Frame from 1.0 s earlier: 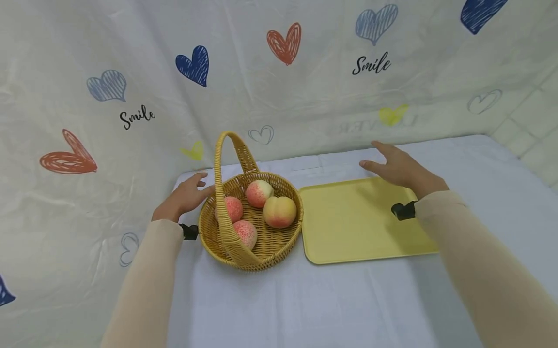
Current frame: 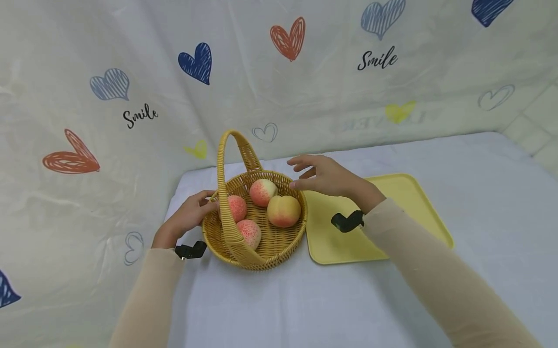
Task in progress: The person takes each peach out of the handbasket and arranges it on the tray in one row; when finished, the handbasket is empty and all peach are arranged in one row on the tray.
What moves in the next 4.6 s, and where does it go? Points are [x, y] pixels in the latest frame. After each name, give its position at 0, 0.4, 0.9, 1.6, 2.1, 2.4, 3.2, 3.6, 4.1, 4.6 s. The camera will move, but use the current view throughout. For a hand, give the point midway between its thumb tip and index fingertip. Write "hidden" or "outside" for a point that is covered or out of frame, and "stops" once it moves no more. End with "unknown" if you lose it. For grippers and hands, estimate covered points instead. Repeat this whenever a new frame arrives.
yellow peach with red blush: [284, 212] [284, 212] [279, 213] [274, 215] [271, 215] [272, 224] [271, 222] stops
right hand: [296, 174] [284, 191] [282, 205] [276, 211] [274, 214] [277, 217] [275, 220] stops

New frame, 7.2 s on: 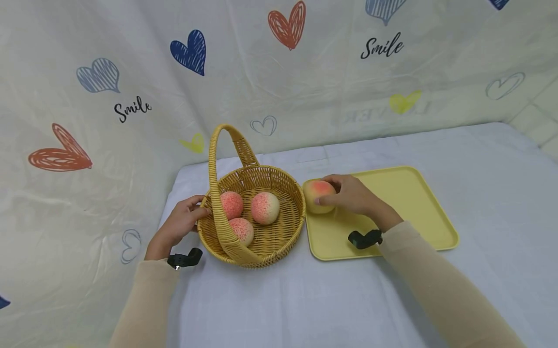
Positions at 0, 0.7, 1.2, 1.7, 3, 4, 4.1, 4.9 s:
right hand: [324, 193] [324, 198] [325, 199] [326, 197] [324, 191] [288, 177] [283, 177] [264, 197]

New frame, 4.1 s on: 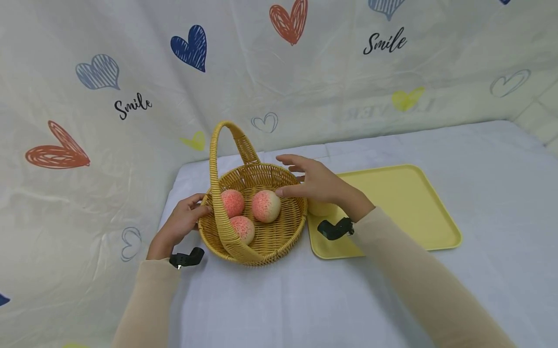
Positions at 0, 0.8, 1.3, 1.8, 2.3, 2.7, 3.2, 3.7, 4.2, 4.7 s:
round pink speckled peach: [266, 206] [266, 206] [266, 208] [265, 210] [267, 205] [285, 188] [322, 178] [344, 182] [354, 187] [355, 192]
right hand: [284, 175] [266, 195] [267, 205] [267, 208] [268, 206] [288, 188] [328, 177] [349, 178] [359, 184] [361, 188]

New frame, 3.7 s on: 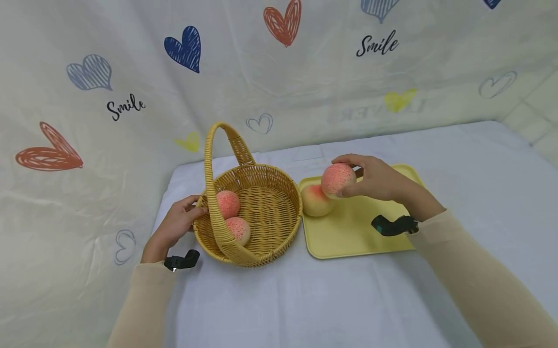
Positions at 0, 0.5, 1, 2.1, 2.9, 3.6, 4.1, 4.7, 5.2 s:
round pink speckled peach: [338, 182] [348, 187] [349, 192] stops
right hand: [343, 178] [353, 183] [355, 188] [355, 188] [355, 190] [354, 190] [354, 190] [336, 167] [264, 182]

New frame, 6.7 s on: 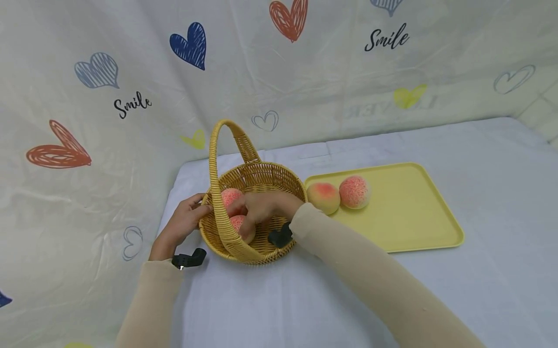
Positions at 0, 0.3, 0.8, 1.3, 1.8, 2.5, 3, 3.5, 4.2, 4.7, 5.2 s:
wide pink speckled peach: [242, 229] [242, 230] [243, 231] [243, 233] [243, 233] [244, 234] [248, 227] [264, 210] [299, 189] [331, 176] [357, 170]
right hand: [239, 233] [240, 234] [244, 235] [242, 237] [245, 239] [242, 239] [247, 228] [267, 209] [305, 185] [339, 170] [364, 165]

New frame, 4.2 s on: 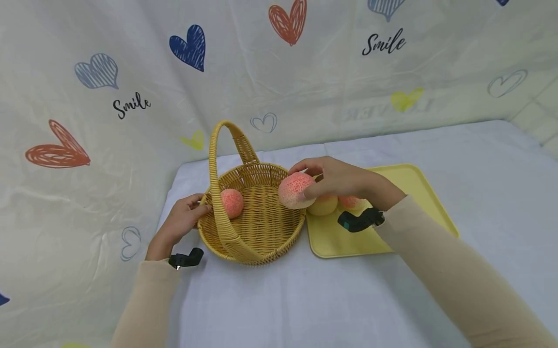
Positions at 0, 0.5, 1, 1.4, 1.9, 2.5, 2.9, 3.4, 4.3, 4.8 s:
wide pink speckled peach: [297, 190] [329, 177] [354, 172] [365, 171] [377, 172] [382, 176] [384, 182] [385, 185] stops
right hand: [303, 187] [336, 172] [361, 166] [372, 165] [385, 165] [391, 169] [393, 175] [391, 179] stops

